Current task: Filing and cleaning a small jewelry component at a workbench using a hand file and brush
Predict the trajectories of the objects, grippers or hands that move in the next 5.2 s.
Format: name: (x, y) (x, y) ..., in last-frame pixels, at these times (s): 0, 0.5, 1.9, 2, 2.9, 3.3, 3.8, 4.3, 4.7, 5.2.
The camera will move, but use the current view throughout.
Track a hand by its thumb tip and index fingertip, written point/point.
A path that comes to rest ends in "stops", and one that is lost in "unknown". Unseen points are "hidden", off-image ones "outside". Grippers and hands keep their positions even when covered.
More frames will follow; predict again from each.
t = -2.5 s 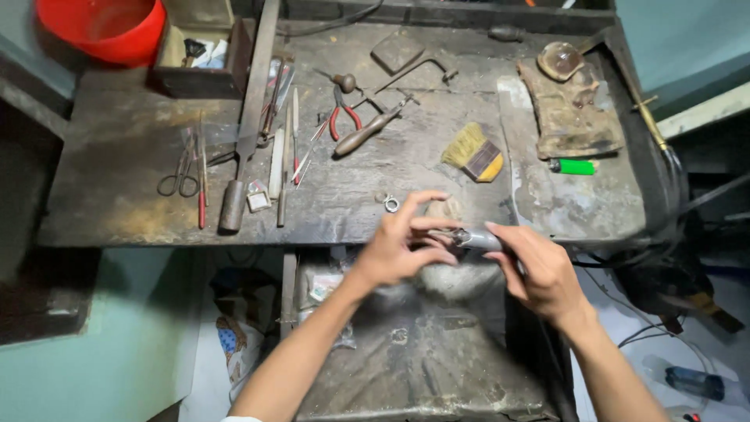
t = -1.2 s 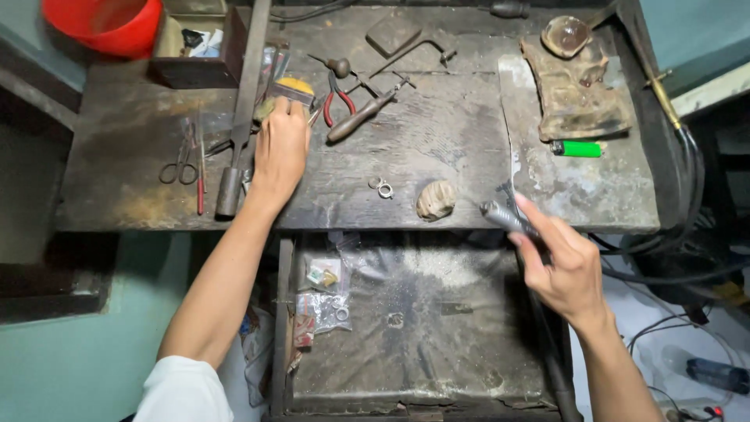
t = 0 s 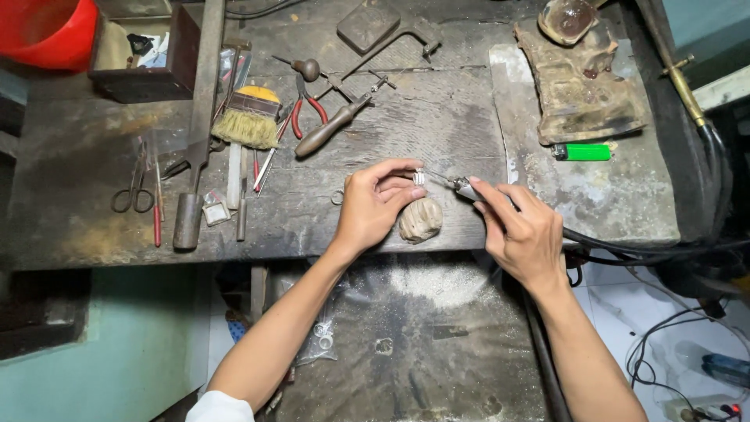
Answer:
silver rotary tool handpiece: (472, 191) (471, 190) (473, 193) (474, 192) (510, 155) (513, 152) (630, 44) (599, 65) (604, 73) (604, 73)
chunky silver ring: (418, 178) (420, 178) (341, 196) stops
left hand: (423, 190)/(419, 160) (423, 192)/(412, 148) (345, 205)/(340, 199) (346, 201)/(342, 199) (349, 200)/(343, 198) (347, 201)/(342, 200) (345, 200)/(335, 205) (348, 203)/(325, 186) (434, 357)/(437, 356) (455, 376)/(493, 352)
right hand: (478, 202)/(472, 184) (477, 201)/(474, 182) (476, 203)/(478, 182) (475, 202)/(480, 183) (509, 170)/(521, 146) (514, 167)/(523, 146) (624, 55)/(644, 46) (567, 110)/(590, 90) (392, 322)/(367, 292) (449, 312)/(402, 320)

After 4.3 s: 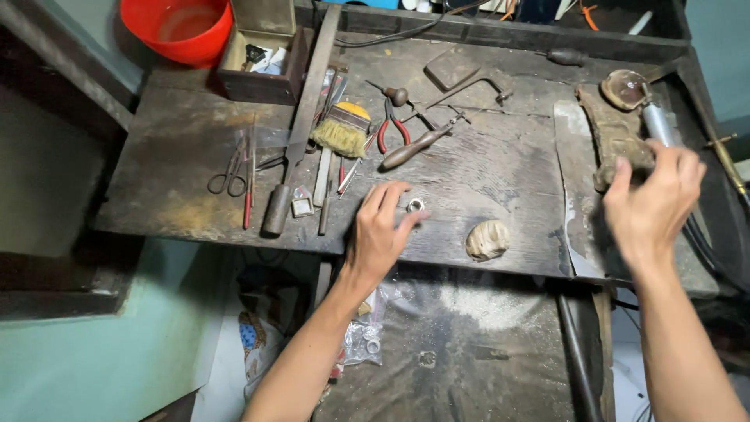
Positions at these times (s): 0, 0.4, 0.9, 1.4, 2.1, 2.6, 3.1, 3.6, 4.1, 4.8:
chunky silver ring: (415, 206) (415, 206) (415, 206) (415, 206) (415, 206) (415, 206) (415, 206) (415, 206) (415, 206) (493, 206)
slim metal hand file: (327, 192) (327, 192) (327, 192) (327, 192) (327, 192) (327, 192) (335, 206) (485, 243) (533, 209) (532, 213)
left hand: (427, 213)/(411, 196) (485, 371)/(486, 371) (512, 387)/(551, 369) (481, 324)/(494, 286) (483, 326)/(505, 320) (369, 256)/(360, 248) (330, 265)/(331, 272) (477, 335)/(469, 332) (431, 224)/(424, 191) (497, 220)/(493, 190)
right hand: (628, 162)/(651, 148) (480, 320)/(448, 293) (514, 325)/(463, 329) outside/(471, 358) (562, 391)/(477, 320) (482, 330)/(484, 299) (479, 347)/(474, 328) (487, 288)/(466, 278) (529, 247)/(520, 232) (527, 250)/(517, 236)

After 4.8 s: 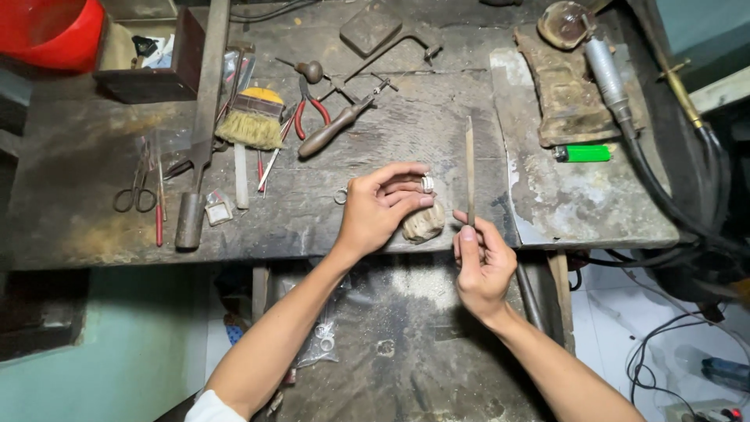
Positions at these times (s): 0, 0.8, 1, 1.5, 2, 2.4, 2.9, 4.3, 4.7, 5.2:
slim metal hand file: (471, 185) (464, 185) (464, 184) (463, 182) (460, 182) (453, 225) (445, 246) (451, 237) (434, 191) (451, 235)
left hand: (431, 200)/(424, 167) (429, 202)/(422, 167) (427, 195)/(422, 167) (429, 198)/(425, 165) (429, 198)/(430, 176) (419, 198)/(433, 191) stops
right hand: (468, 228)/(456, 214) (462, 229)/(451, 216) (462, 230)/(451, 216) (462, 229)/(451, 216) (463, 233)/(451, 215) (453, 287)/(452, 259) (448, 301)/(457, 274) (471, 287)/(469, 267) (456, 240)/(450, 218) (472, 279)/(465, 258)

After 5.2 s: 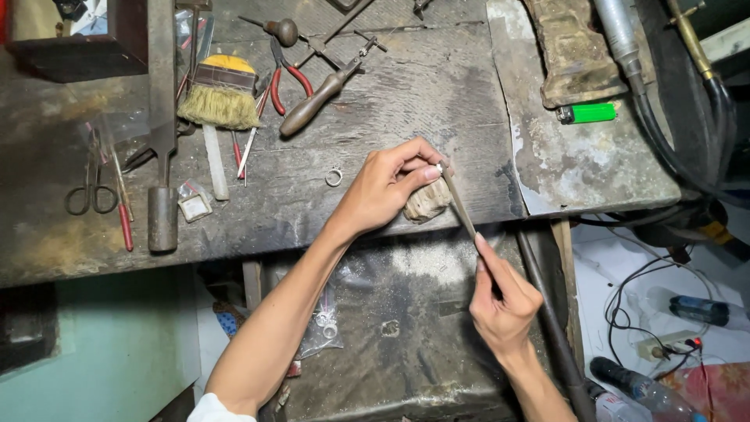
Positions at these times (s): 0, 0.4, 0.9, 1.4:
chunky silver ring: (438, 169) (439, 169) (433, 169) (418, 150)
slim metal hand file: (462, 213) (456, 176) (471, 167) (464, 125)
left hand: (439, 171)/(443, 166) (441, 171)/(443, 169) (438, 173)/(434, 161) (425, 166)/(421, 159)
right hand: (483, 257)/(475, 236) (471, 217)/(461, 193) (493, 217)/(484, 196) (604, 53)/(632, 15)

